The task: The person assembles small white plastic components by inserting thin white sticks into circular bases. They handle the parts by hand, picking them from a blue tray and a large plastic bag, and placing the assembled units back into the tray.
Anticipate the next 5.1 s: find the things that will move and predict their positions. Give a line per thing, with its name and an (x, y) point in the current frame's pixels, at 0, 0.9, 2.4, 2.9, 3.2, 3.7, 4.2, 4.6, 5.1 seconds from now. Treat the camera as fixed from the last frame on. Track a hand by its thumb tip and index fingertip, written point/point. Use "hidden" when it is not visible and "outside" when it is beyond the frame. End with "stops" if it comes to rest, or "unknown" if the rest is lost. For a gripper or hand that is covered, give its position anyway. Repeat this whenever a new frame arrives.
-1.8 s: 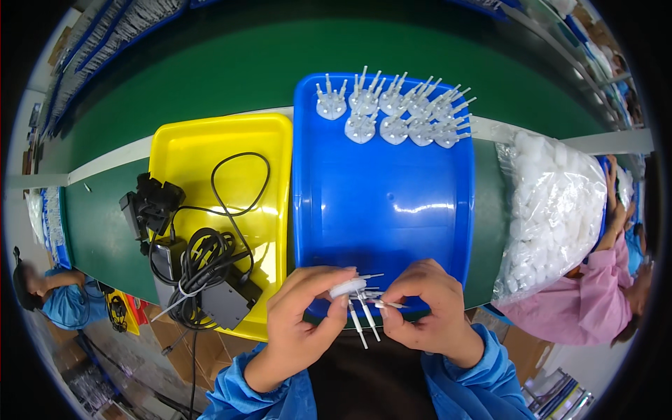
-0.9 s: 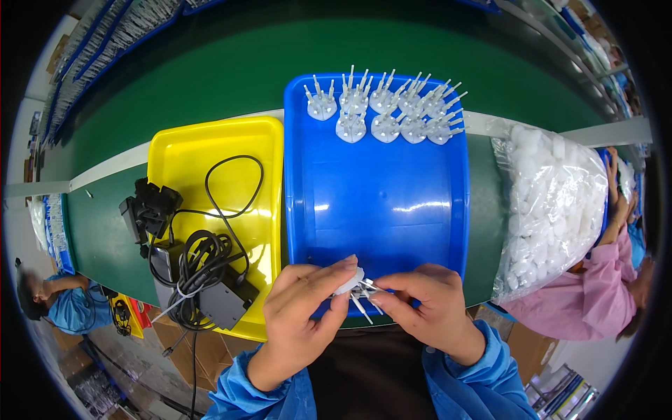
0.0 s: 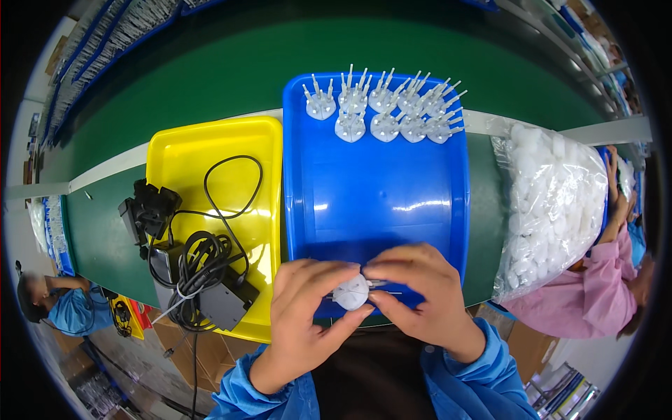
white round plastic base: (351, 292) (369, 297) (377, 313) (300, 317) (344, 293) (355, 285) (358, 284) (348, 290) (355, 298)
thin white stick: hidden hidden hidden hidden (377, 295) (391, 295) (380, 289) (362, 285) hidden
left hand: (363, 307)/(354, 267) (373, 306)/(374, 277) (380, 316)/(381, 289) (309, 320)/(301, 293) (342, 303)/(351, 272) (353, 299)/(359, 266) (350, 297)/(359, 270) (345, 301)/(348, 274) (365, 315)/(356, 277)
right hand: (370, 293)/(373, 267) (378, 306)/(379, 278) (385, 309)/(384, 284) (363, 288)/(362, 279) (379, 302)/(384, 291) (383, 301)/(384, 288) (374, 294)/(382, 285) (365, 294)/(374, 280) (378, 298)/(379, 274)

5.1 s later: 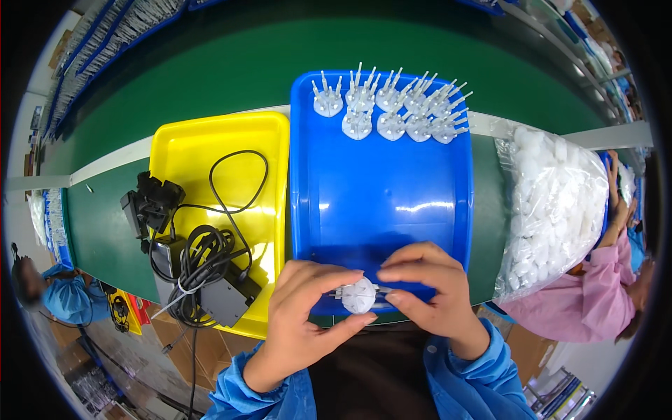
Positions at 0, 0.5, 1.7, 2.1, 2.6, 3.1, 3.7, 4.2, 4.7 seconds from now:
white round plastic base: (358, 295) (372, 297) (362, 303) (313, 296) (357, 282) (345, 269) (351, 271) (353, 276) (349, 286)
thin white stick: hidden hidden hidden hidden (391, 296) (381, 282) (386, 281) (369, 272) hidden
left hand: (368, 313)/(360, 274) (370, 308)/(379, 280) (363, 321)/(366, 293) (302, 305)/(310, 278) (346, 294)/(361, 257) (337, 284)/(340, 260) (346, 287)/(352, 260) (350, 291)/(353, 264) (371, 304)/(361, 266)
right hand: (381, 296)/(383, 272) (379, 304)/(383, 277) (385, 293)/(389, 289) (360, 289)/(360, 283) (379, 297)/(387, 286) (383, 290)/(378, 278) (373, 284)/(380, 275) (377, 280)/(379, 267) (397, 288)/(390, 263)

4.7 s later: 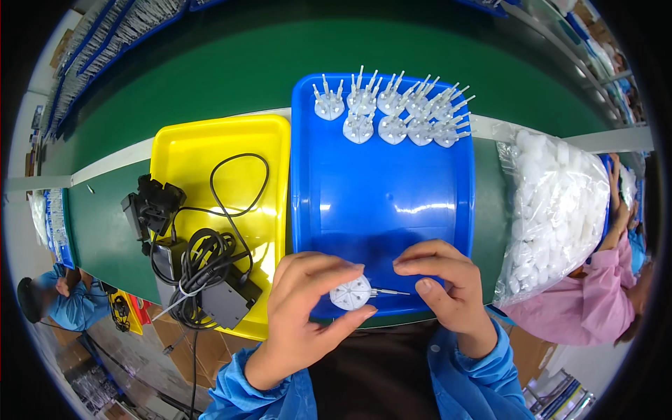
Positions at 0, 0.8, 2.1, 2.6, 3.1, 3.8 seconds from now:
white round plastic base: (350, 291) (376, 301) (382, 258) (391, 274) (360, 195) (329, 137)
left hand: (371, 308)/(362, 271) (382, 312)/(381, 280) (360, 282)/(375, 231) (371, 280)/(377, 267) (335, 300)/(345, 279) (350, 322)/(353, 311)
right hand: (397, 292)/(391, 268) (386, 307)/(389, 283) (400, 273)/(399, 262) (403, 276)/(403, 266) (376, 204)/(383, 198) (359, 220)/(349, 193)

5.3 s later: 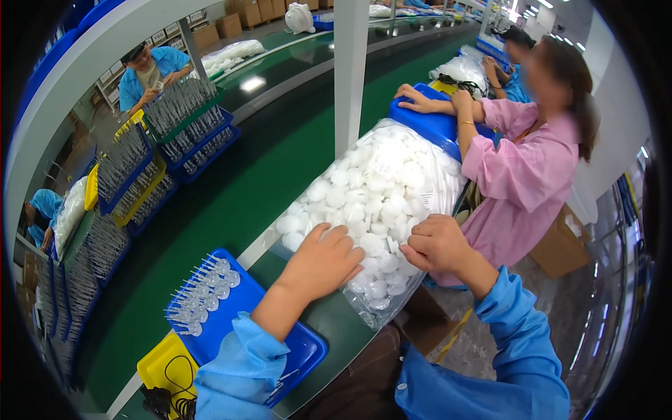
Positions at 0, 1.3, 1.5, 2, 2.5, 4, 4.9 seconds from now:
left hand: (354, 268)/(351, 256) (383, 237)/(380, 202) (366, 224)/(354, 194) (356, 213)/(339, 191) (346, 215)/(329, 188) (352, 211)/(340, 171) (345, 208)/(336, 186)
right hand: (401, 250)/(419, 250) (378, 195)/(377, 176) (388, 200)/(386, 180) (371, 205)/(379, 178) (391, 208)/(395, 180) (364, 208)/(378, 170) (367, 207)/(375, 180)

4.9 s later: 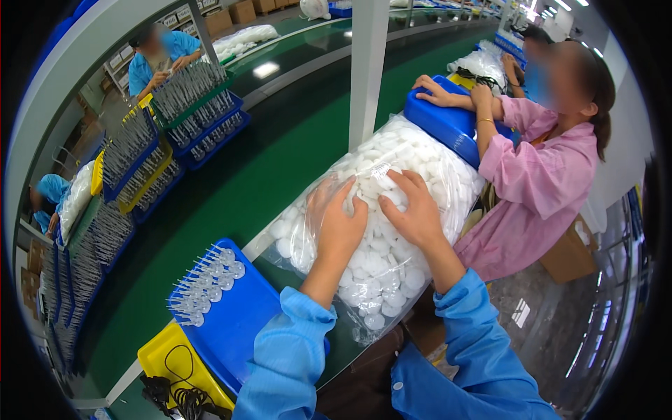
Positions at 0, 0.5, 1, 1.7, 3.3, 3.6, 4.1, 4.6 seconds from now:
left hand: (358, 202)/(350, 177) (359, 207)/(342, 179) (367, 202)/(352, 178) (366, 195)/(351, 167) (369, 203)/(364, 171) (368, 199)/(362, 177) stops
right hand: (381, 202)/(390, 173) (380, 194)/(390, 172) (385, 195)/(388, 176) (385, 194)/(391, 170) (376, 205)/(384, 167) (377, 200)/(379, 170) (385, 185)/(383, 174) (387, 187)/(382, 175)

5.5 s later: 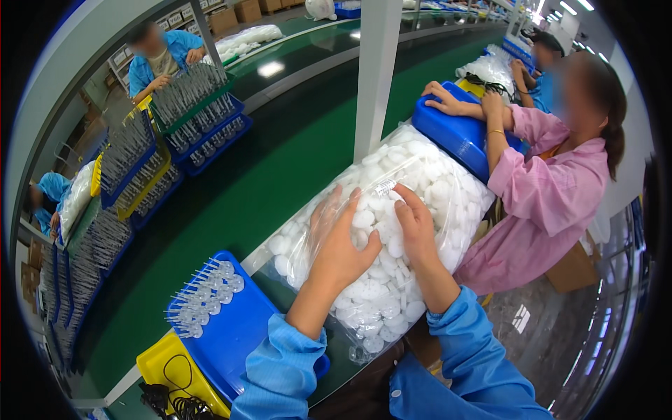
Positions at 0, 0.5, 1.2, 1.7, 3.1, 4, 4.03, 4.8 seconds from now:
handful of white plastic bases: hidden (377, 216) (377, 210) (376, 213) (392, 213) (420, 212) (421, 213) (247, 317)
left hand: (369, 231)/(357, 192) (373, 224)/(363, 189) (373, 223)/(367, 185) (361, 225)/(356, 197) (395, 232)/(390, 193) (414, 220)/(413, 186) (415, 221)/(414, 188) (235, 319)/(220, 285)
right hand: (394, 203)/(391, 188) (390, 206)/(390, 187) (388, 207)/(384, 185) (388, 205)/(387, 187) (406, 196)/(390, 177) (438, 185)/(420, 170) (439, 186)/(421, 170) (237, 280)/(228, 260)

